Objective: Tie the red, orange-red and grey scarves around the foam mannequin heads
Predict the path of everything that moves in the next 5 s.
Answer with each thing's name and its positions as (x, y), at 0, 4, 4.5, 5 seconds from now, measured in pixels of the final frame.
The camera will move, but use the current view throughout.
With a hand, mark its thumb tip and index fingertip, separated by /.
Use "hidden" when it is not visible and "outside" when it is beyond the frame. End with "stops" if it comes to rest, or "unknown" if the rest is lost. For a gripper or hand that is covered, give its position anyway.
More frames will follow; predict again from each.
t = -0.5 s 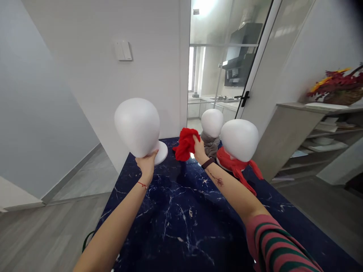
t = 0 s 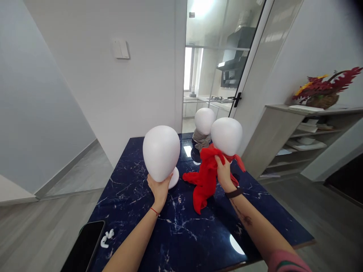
red scarf: (206, 178) (203, 188) (193, 224) (224, 237)
left hand: (171, 174)/(155, 169) (174, 205)/(165, 193) (135, 269)/(143, 265) unknown
right hand: (216, 155)/(214, 153) (204, 205)/(196, 196) outside/(163, 230) (258, 198)/(258, 193)

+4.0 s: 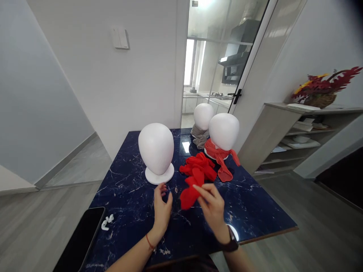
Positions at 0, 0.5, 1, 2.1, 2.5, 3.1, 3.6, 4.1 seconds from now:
red scarf: (197, 175) (188, 206) (217, 218) (164, 203) (171, 147) (169, 118) (184, 168) (171, 179)
left hand: (171, 194)/(162, 183) (133, 247)/(141, 244) unknown
right hand: (198, 194)/(192, 185) (163, 257)/(159, 215) (248, 187)/(249, 183) (177, 173)/(176, 173) (241, 151)/(223, 162) (192, 115)/(190, 112) (181, 167)/(179, 163) (165, 183)/(167, 181)

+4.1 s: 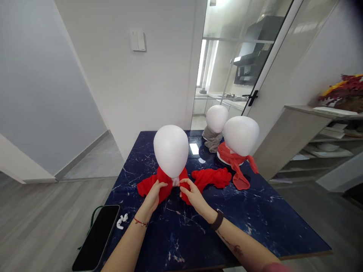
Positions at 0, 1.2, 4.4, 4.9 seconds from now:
red scarf: (185, 182) (186, 184) (197, 206) (182, 177)
right hand: (180, 186)/(180, 184) (183, 188)/(182, 187) outside/(244, 233) (155, 114)/(156, 114)

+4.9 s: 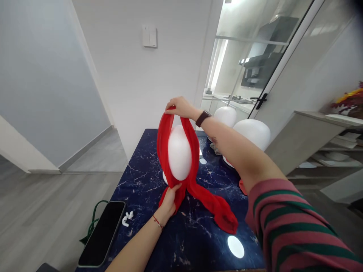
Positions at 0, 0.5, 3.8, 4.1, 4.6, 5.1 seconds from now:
red scarf: (190, 178) (191, 184) (171, 152) (176, 188) (180, 189) (179, 191)
right hand: (166, 112)/(167, 112) (191, 142)/(195, 145) (178, 108)/(179, 110) (178, 114)/(178, 115) (209, 187)/(208, 191) (177, 192)/(175, 197)

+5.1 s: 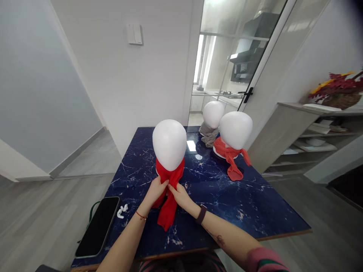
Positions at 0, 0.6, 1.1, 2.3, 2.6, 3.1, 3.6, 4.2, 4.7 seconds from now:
red scarf: (170, 182) (167, 186) (169, 185) (173, 191) (175, 182) (170, 189) (172, 186) (172, 183) (171, 181)
left hand: (170, 181)/(168, 182) (160, 181)/(165, 179) (166, 194)/(168, 182) (170, 191)/(171, 186) (169, 183)/(171, 185) (165, 177)/(167, 182) (169, 184)/(171, 188) stops
right hand: (168, 183)/(167, 188) (172, 184)/(168, 183) (171, 187)/(170, 185) (174, 183)/(172, 184) (179, 184)/(176, 191) (181, 214)/(176, 210) (180, 191)/(176, 189) (181, 185)/(179, 179) (182, 182)/(186, 167)

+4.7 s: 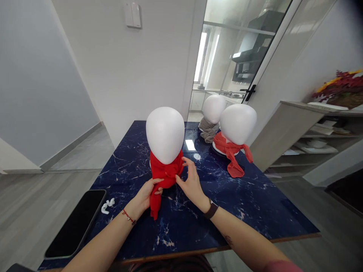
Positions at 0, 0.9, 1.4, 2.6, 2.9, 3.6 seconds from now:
red scarf: (164, 174) (164, 167) (167, 179) (166, 182) stops
left hand: (163, 180)/(161, 180) (154, 175)/(150, 174) (163, 175)/(166, 178) (163, 174)/(160, 176) (155, 173)/(154, 174) (156, 173)/(157, 161)
right hand: (176, 176)/(182, 159) (206, 149)/(208, 149) (173, 193)/(172, 188) (173, 175)/(175, 177) (181, 169)/(180, 170) (181, 167)/(179, 162)

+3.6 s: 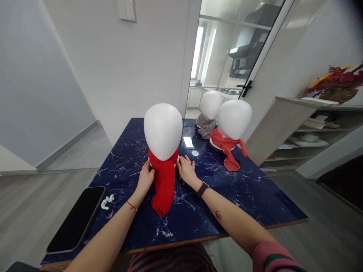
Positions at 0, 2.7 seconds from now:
left hand: (154, 170)/(155, 158) (231, 268)/(235, 254)

